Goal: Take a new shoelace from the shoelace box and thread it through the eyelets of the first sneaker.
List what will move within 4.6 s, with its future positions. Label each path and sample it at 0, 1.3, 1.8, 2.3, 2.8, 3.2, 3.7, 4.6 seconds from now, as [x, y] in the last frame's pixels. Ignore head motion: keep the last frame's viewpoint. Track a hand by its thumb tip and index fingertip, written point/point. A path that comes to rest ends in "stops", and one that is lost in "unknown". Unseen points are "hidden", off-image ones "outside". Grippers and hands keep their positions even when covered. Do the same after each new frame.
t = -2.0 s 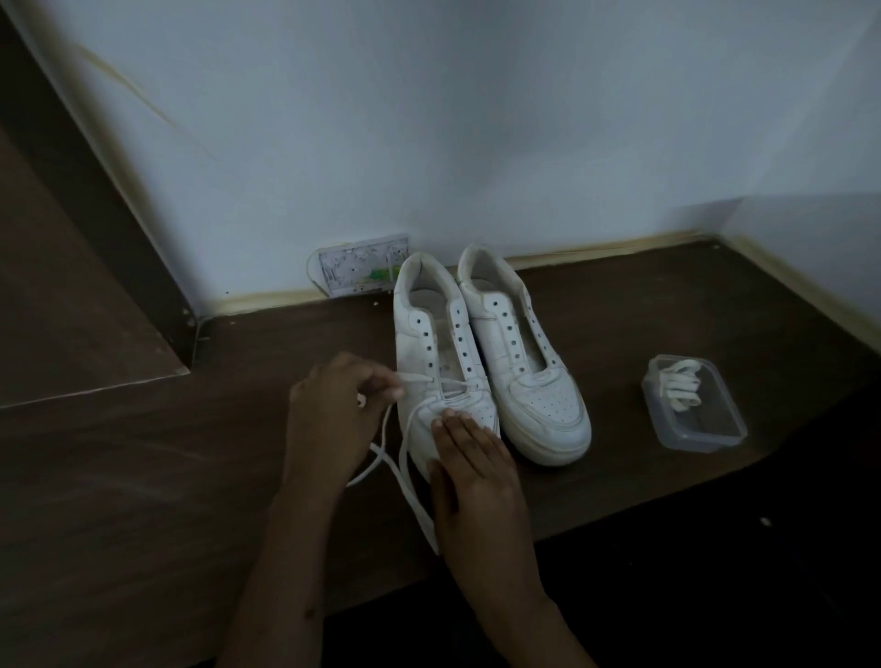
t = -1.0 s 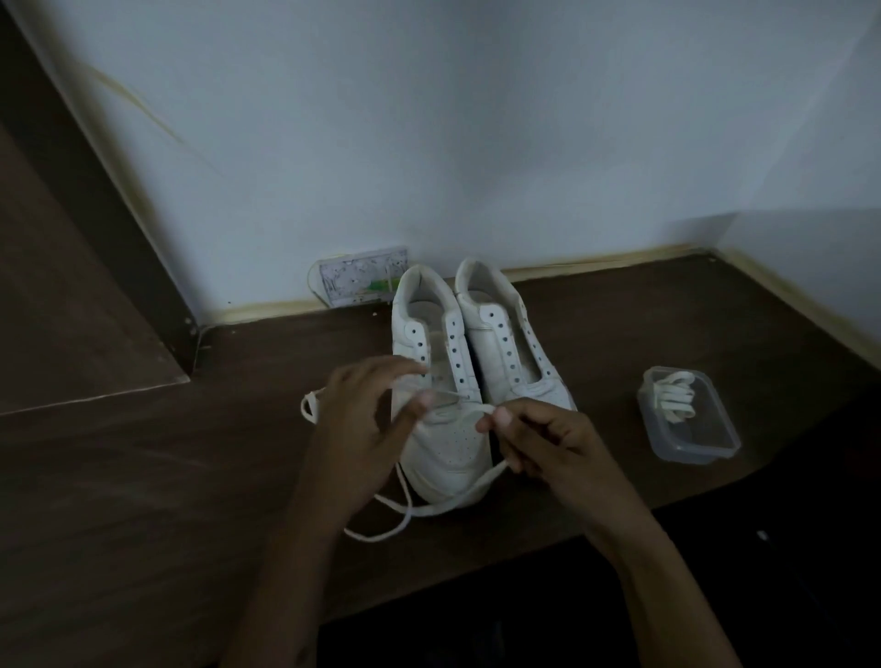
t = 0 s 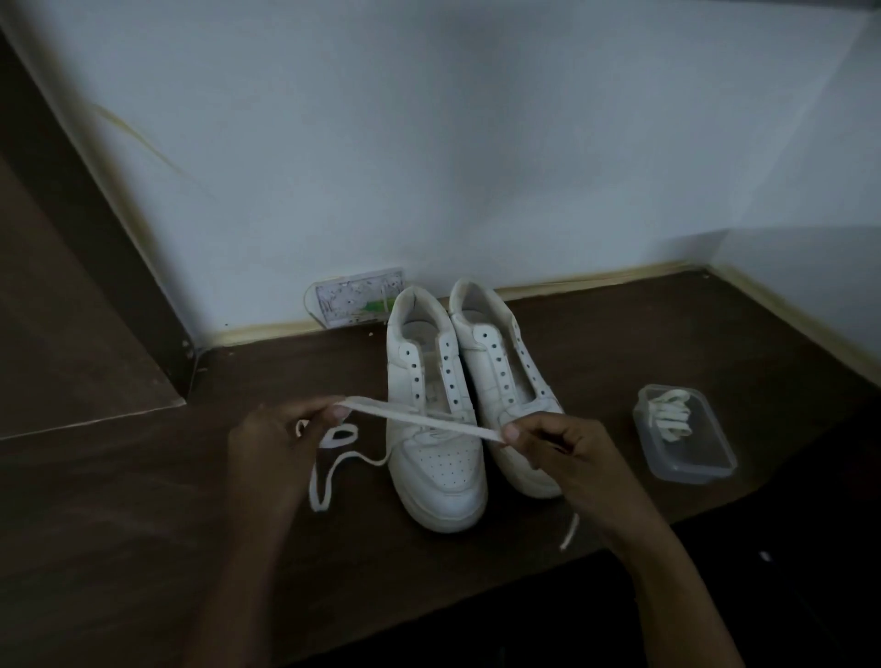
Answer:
white shoelace: [420, 420] [326, 435] [324, 455] [329, 450] [428, 417] [446, 409] stops
left hand: [344, 406]/[350, 385] [448, 418]/[453, 399] [434, 405]/[438, 407] [460, 399]/[459, 397] [392, 412]/[405, 401] [401, 412]/[407, 410] stops
right hand: [505, 429]/[494, 442] [456, 418]/[448, 411] [475, 399]/[472, 383] [465, 406]/[459, 402] [480, 402]/[477, 384] [562, 382]/[562, 366] [568, 384]/[561, 375] [489, 406]/[478, 402]

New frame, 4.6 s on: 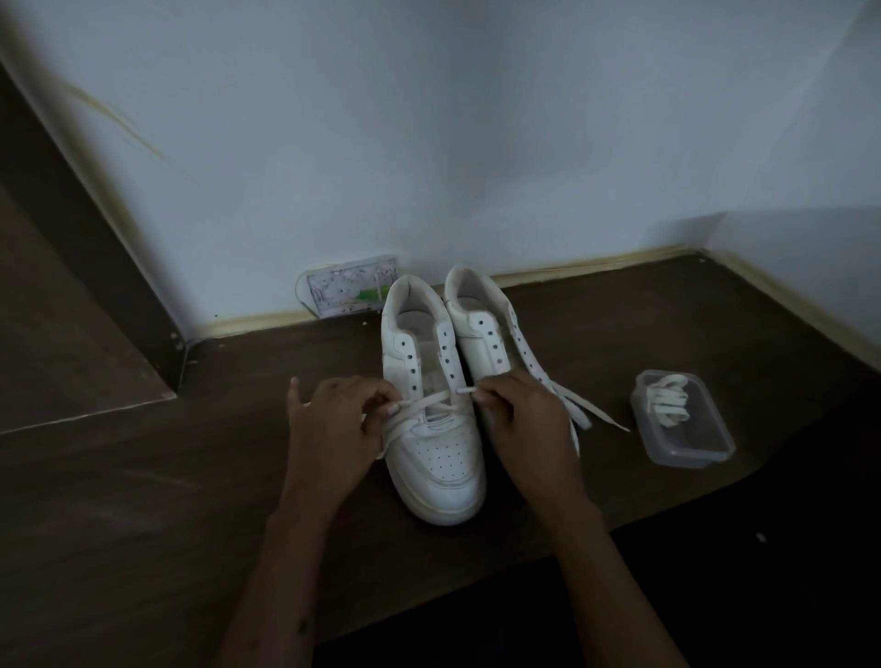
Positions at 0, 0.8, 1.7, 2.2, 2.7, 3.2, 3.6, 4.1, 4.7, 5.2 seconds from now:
white shoelace: [438, 401] [460, 392] [429, 400] [441, 398] [440, 397] [423, 391] [439, 389] [441, 383] [554, 389] [555, 390]
left hand: [393, 400]/[399, 400] [393, 400]/[399, 400] [369, 370]/[377, 349] [418, 381]/[428, 376] [419, 382]/[428, 379] [320, 387]/[327, 382] [434, 384]/[431, 367] [425, 395]/[425, 385] [430, 392]/[430, 394] [435, 392]/[436, 389]
right hand: [485, 394]/[475, 390] [554, 376]/[549, 365] [449, 416]/[438, 418] [470, 406]/[456, 409] [465, 403]/[452, 402] [487, 391]/[478, 378] [458, 381]/[458, 366] [447, 390]/[457, 369] [447, 388]/[455, 367] [458, 385]/[451, 376]

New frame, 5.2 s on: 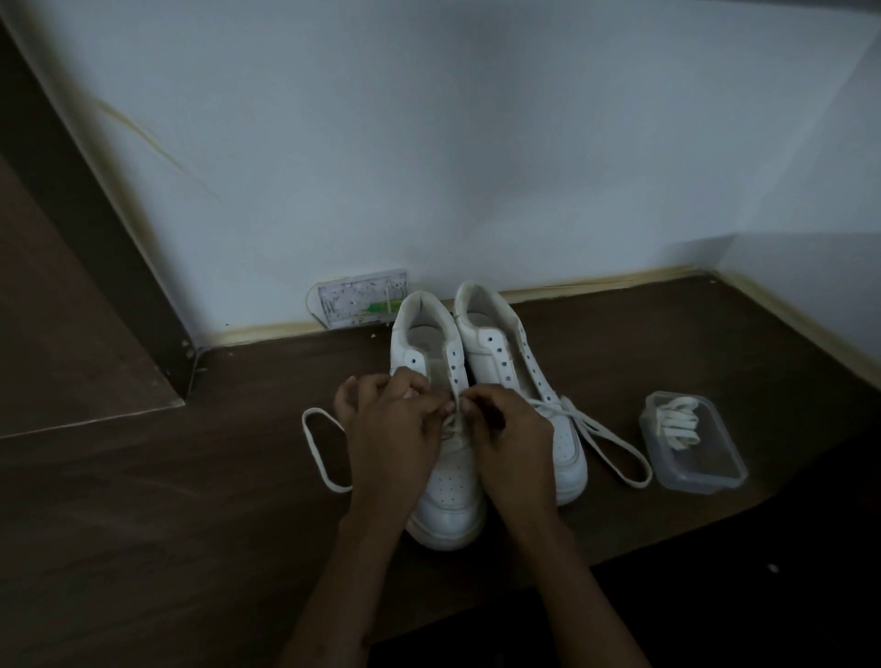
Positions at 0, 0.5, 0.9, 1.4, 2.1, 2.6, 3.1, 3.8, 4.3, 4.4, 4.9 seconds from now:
white shoelace: [564, 410] [453, 404] [454, 405] [452, 406] [468, 394] [464, 397] [477, 411] [498, 400] [455, 406] [461, 392] [454, 410]
left hand: [443, 408]/[444, 405] [398, 409]/[411, 400] [405, 411]/[412, 400] [391, 411]/[424, 373] [387, 420]/[425, 378] [388, 420]/[428, 377] [381, 416]/[417, 386] [449, 405]/[475, 418] [433, 400]/[441, 410] [395, 393]/[407, 403] [415, 394]/[437, 380]
right hand: [467, 402]/[460, 393] [561, 376]/[571, 354] [538, 388]/[529, 375] [505, 398]/[494, 386] [572, 374]/[569, 361] [524, 388]/[512, 376] [475, 435]/[488, 446] [562, 367]/[551, 350] [477, 405]/[467, 396] [528, 385]/[522, 372] [436, 414]/[430, 391]

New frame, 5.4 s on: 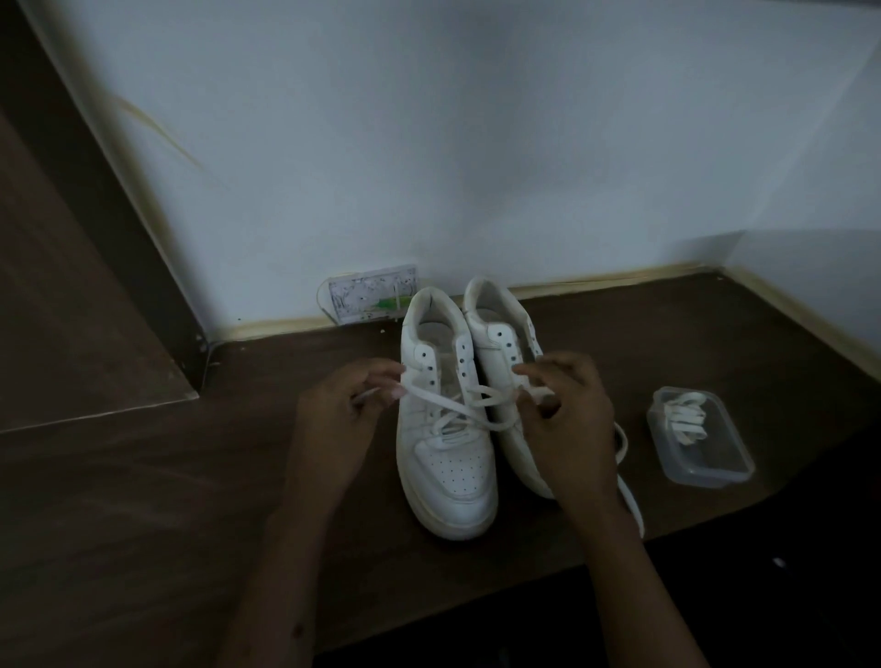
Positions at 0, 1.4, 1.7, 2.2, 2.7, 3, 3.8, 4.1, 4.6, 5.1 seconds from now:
white shoelace: [465, 408] [467, 413] [457, 408] [441, 414] [468, 406] [455, 402] stops
white sneaker: [445, 413] [446, 411] [444, 411] [438, 411] [447, 412] [427, 403] [421, 402] stops
left hand: [395, 389]/[403, 370] [409, 410]/[446, 371] [410, 405]/[438, 378] [420, 404]/[441, 370] [424, 402]/[433, 399] [320, 384]/[323, 375] [383, 392]/[379, 377] [351, 380]/[355, 376] [399, 391]/[405, 389] [404, 394]/[408, 388]
right hand: [519, 387]/[514, 365] [486, 395]/[481, 396] [475, 390]/[464, 371] [449, 397]/[437, 392] [477, 423]/[491, 409] [422, 469]/[470, 422] [397, 463]/[462, 393] stops

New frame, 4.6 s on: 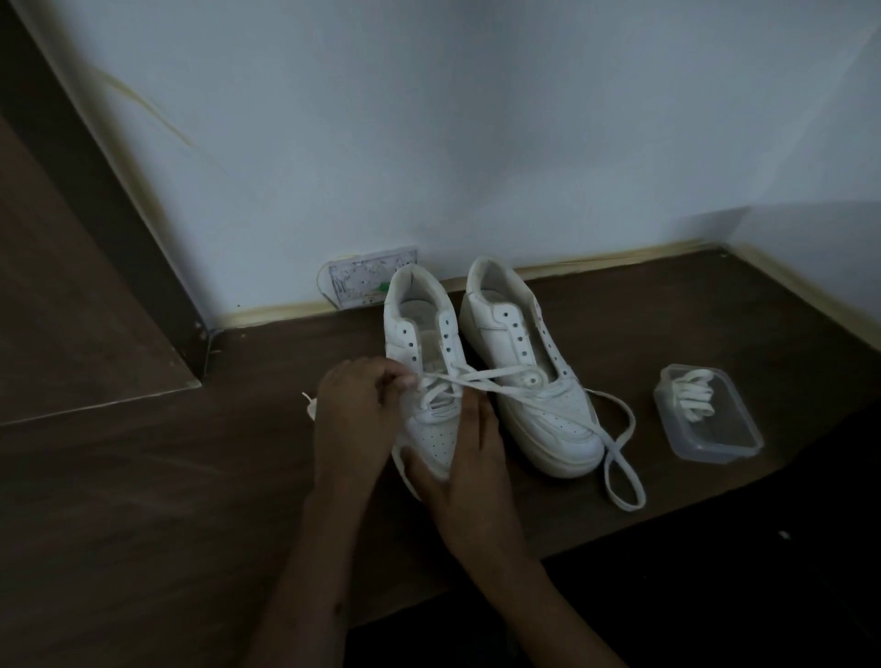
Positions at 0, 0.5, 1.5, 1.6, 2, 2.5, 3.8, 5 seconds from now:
white shoelace: [454, 381] [458, 380] [451, 382] [456, 381] [473, 380] [485, 384] [452, 398] [453, 390]
white sneaker: [425, 384] [426, 384] [432, 387] [433, 387] [435, 388] [434, 388] [448, 400] [450, 399]
left hand: [406, 374]/[412, 372] [411, 377]/[415, 371] [385, 372]/[388, 375] [386, 370]/[390, 361] [429, 381]/[427, 331] [402, 385]/[419, 331] [426, 376]/[440, 339] [365, 362]/[350, 335]
right hand: [403, 441]/[468, 374] [404, 440]/[469, 374] [454, 424]/[470, 387] [522, 397]/[511, 394] [621, 419]/[606, 414] [620, 371]/[614, 364] [457, 377]/[456, 368] [424, 456]/[499, 389]

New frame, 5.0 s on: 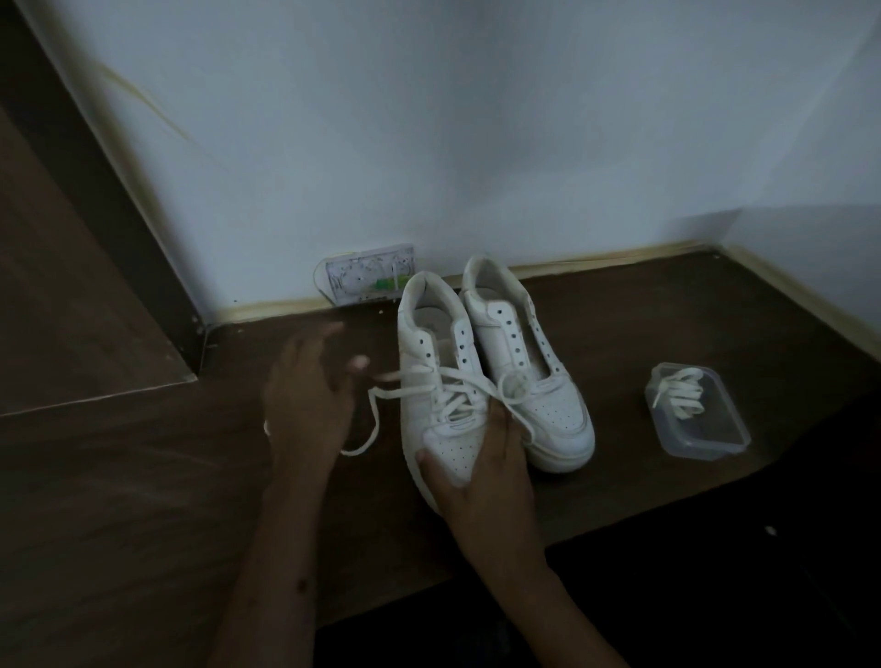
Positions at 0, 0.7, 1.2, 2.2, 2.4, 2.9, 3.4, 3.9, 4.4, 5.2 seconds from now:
left hand: [360, 357]/[345, 330] [429, 372]/[428, 369] [411, 369]/[409, 371] [370, 399]/[403, 390] [411, 398]/[405, 400] [457, 400]/[452, 399] [396, 342]/[399, 342] [445, 371]/[445, 363] [475, 388]/[475, 374] [481, 398]/[481, 366]
right hand: [418, 450]/[492, 385] [419, 445]/[487, 382] [420, 446]/[495, 383] [420, 444]/[494, 381] [424, 440]/[493, 380] [437, 420]/[449, 397] [466, 409]/[450, 414] [479, 394]/[463, 404] [478, 391]/[466, 400] [471, 390]/[478, 358]

